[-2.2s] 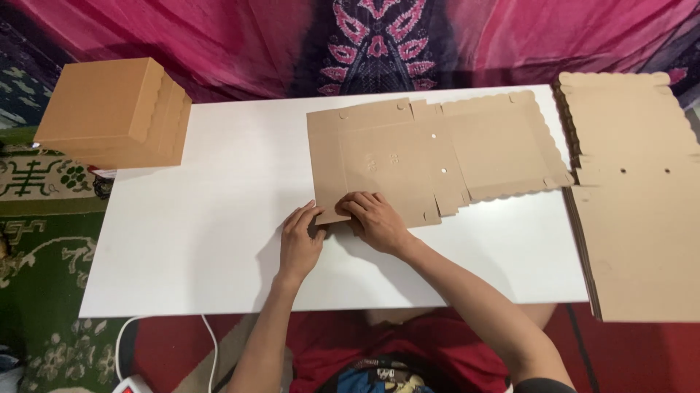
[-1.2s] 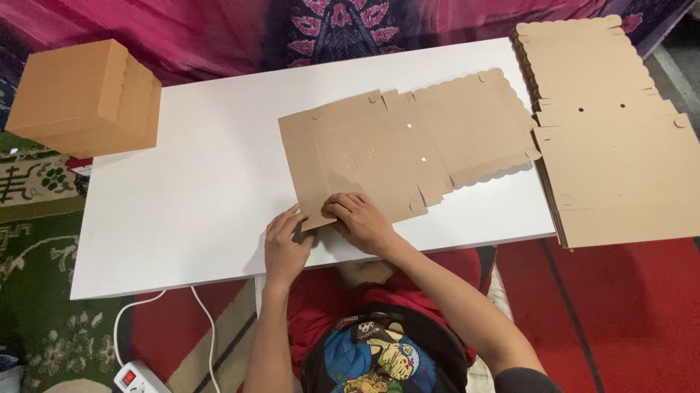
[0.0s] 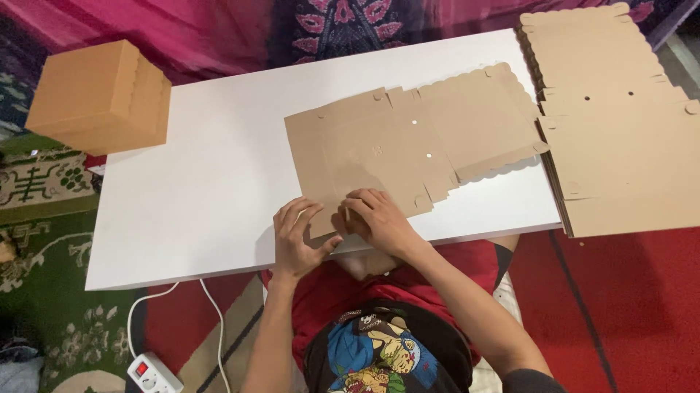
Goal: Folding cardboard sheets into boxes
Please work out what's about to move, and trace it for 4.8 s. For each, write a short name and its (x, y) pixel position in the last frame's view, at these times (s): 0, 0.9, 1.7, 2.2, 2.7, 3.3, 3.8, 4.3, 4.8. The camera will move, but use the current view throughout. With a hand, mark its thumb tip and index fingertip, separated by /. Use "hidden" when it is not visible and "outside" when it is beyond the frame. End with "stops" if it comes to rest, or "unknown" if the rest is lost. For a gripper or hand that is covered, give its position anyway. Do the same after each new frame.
stack of flat cardboard sheets: (612, 114) (605, 124) (613, 123) (642, 120) (643, 118) (647, 118) (657, 116) (638, 105) (638, 105)
left hand: (347, 238)/(325, 209) (544, 235)/(578, 198) (587, 226)/(601, 191) (615, 223)/(634, 188) (597, 226)/(635, 185) (583, 232)/(622, 195) (566, 242)/(598, 207) (485, 230)/(493, 211) (365, 249)/(345, 211)
right hand: (354, 225)/(346, 206) (604, 222)/(639, 223) (618, 224)/(653, 216) (652, 221)/(686, 212) (656, 211)/(695, 209) (629, 218)/(665, 217) (625, 215)/(675, 217) (505, 193)/(522, 185) (378, 229)/(385, 200)

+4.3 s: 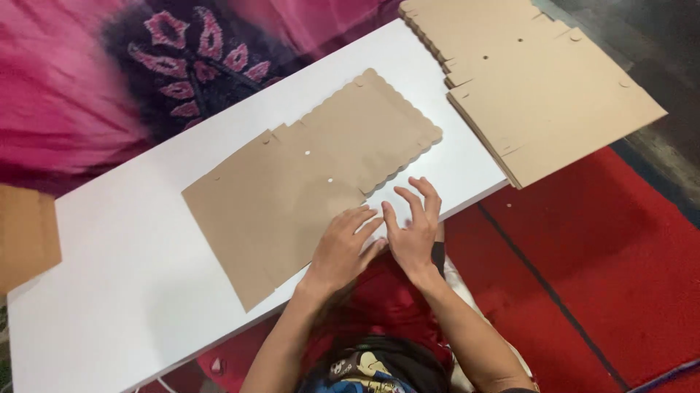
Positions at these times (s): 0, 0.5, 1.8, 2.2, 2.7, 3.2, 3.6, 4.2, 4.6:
flat die-cut cardboard box sheet: (306, 177) (306, 177) (315, 176) (326, 176) (326, 175) (327, 177) (325, 175) (329, 173) (331, 173)
left hand: (382, 241)/(383, 221) (277, 301)/(246, 271) (260, 312)/(234, 283) (262, 307)/(241, 277) (255, 304)/(241, 278) (246, 293)/(238, 275) (241, 277)/(232, 267) (237, 269)/(230, 263) (235, 266)/(223, 258)
right hand: (385, 202)/(395, 189) (288, 274)/(284, 245) (273, 296)/(260, 274) (271, 294)/(264, 269) (264, 296)/(264, 270) (247, 281)/(257, 268) (248, 269)/(256, 265) (258, 261)/(260, 250) (262, 260)/(252, 238)

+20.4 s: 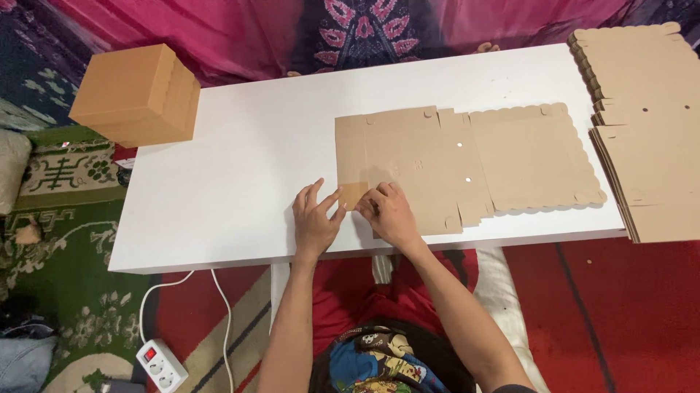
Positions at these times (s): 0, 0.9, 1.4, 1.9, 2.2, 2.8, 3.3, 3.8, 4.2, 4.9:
left hand: (344, 204)/(342, 190) (352, 206)/(343, 191) (359, 216)/(346, 200) (357, 216)/(349, 203) (351, 219)/(350, 205) (358, 219)/(351, 204) (356, 218)/(351, 203) (360, 218)/(351, 204) (352, 221)/(351, 205) (352, 222)/(351, 204)
right hand: (361, 210)/(364, 203) (361, 210)/(364, 204) (366, 218)/(370, 213) (376, 219)/(370, 210) (379, 219)/(370, 210) (368, 220)/(372, 210) stops

